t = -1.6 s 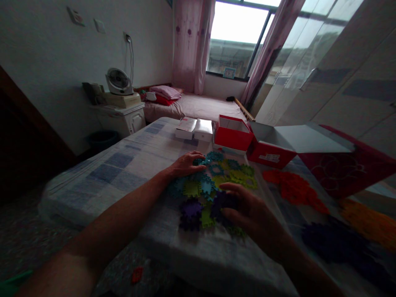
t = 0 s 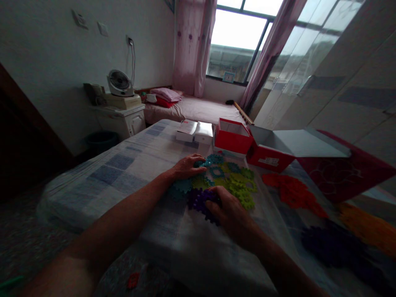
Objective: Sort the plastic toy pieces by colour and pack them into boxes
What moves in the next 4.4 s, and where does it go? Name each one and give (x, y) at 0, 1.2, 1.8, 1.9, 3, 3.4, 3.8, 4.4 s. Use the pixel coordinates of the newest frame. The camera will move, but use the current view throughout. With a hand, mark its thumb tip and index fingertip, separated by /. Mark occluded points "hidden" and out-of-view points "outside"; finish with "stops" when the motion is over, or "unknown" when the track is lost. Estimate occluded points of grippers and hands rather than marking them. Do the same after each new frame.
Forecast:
bunch of purple toy pieces: (204, 203) (294, 225) stops
left hand: (206, 169)/(207, 162) (205, 169)/(204, 161) (218, 170)/(213, 163) (222, 168)/(218, 165) (220, 167)/(221, 168) (209, 157)/(208, 163) (220, 173)/(218, 168) (221, 180)/(218, 178)
right hand: (211, 203)/(208, 199) (307, 230)/(303, 216) (342, 230)/(331, 223) (325, 220)/(316, 211) (241, 191)/(244, 178) stops

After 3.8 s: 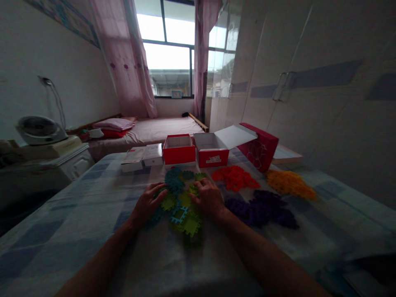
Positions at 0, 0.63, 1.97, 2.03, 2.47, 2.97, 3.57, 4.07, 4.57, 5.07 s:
small bunch of green toy pieces: (194, 190) (192, 189) (195, 190) (195, 189) (197, 191) (210, 173) (336, 189) (335, 193) (333, 198) (333, 198)
bunch of green toy gears: hidden hidden hidden hidden hidden (204, 201) (204, 201) (204, 201) (200, 200) (198, 195)
left hand: (167, 191)/(169, 186) (172, 196)/(171, 196) (181, 196)/(178, 184) (185, 198)/(182, 184) (182, 189)/(181, 188) (177, 186)/(177, 184) (176, 189)/(175, 186) (178, 189)/(178, 187) (178, 188)/(178, 185) (193, 219)/(194, 207)
right hand: (192, 195)/(195, 186) (193, 195)/(193, 186) (196, 196)/(196, 185) (196, 195)/(197, 185) (198, 197)/(198, 187) (209, 176)/(208, 172) (331, 190)/(341, 187) (307, 181)/(312, 172) (213, 215)/(206, 203) (200, 203)/(196, 185)

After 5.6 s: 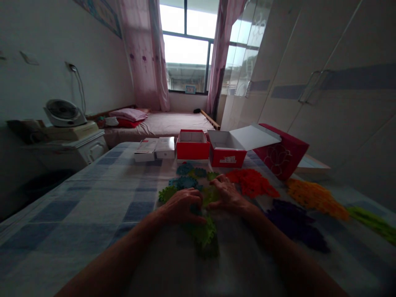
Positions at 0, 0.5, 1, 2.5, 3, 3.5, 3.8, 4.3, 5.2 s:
bunch of green toy gears: (210, 195) (215, 198) (213, 198) outside (375, 208) hidden hidden hidden hidden
bunch of green toy squares and gears: hidden hidden hidden (206, 232) (206, 232) (206, 232) (203, 237) (215, 224) (210, 238)
teal square toy frame: (195, 209) (188, 225) (184, 228) stops
left hand: (205, 223)/(200, 212) (206, 223)/(204, 206) (205, 223)/(211, 210) (193, 189)/(197, 178) (185, 181)/(186, 173) (176, 176)/(175, 175) (175, 176)/(177, 177) stops
right hand: (208, 208)/(209, 186) (213, 210)/(209, 183) (216, 203)/(212, 188) (395, 202)/outside unknown

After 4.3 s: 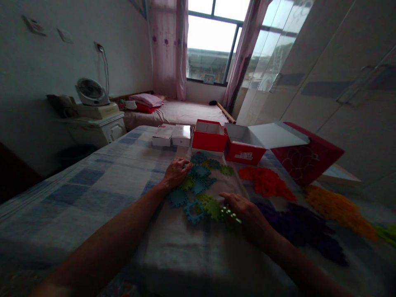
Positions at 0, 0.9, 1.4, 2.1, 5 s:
bunch of green toy squares and gears: (225, 214) (221, 226) (210, 205) (196, 185) hidden
left hand: (191, 164)/(191, 165) (191, 164)/(192, 166) (191, 164)/(193, 166) (185, 156)/(194, 159) (198, 166)/(198, 161)
right hand: (230, 211)/(219, 198) (237, 240)/(220, 218) (212, 222)/(203, 195) (201, 185)/(203, 186) (337, 184)/(334, 173)

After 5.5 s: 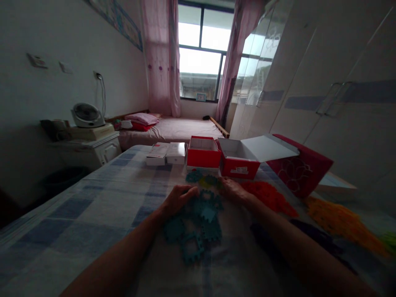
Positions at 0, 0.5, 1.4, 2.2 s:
small stack of green toy pieces: (219, 182) (206, 177) (213, 183) (241, 200)
left hand: (197, 188)/(198, 198) (184, 178)/(191, 183) (192, 190)/(193, 188) (203, 190)/(199, 177)
right hand: (221, 191)/(217, 181) (204, 183)/(204, 173) (213, 174)/(209, 177) (246, 194)/(237, 187)

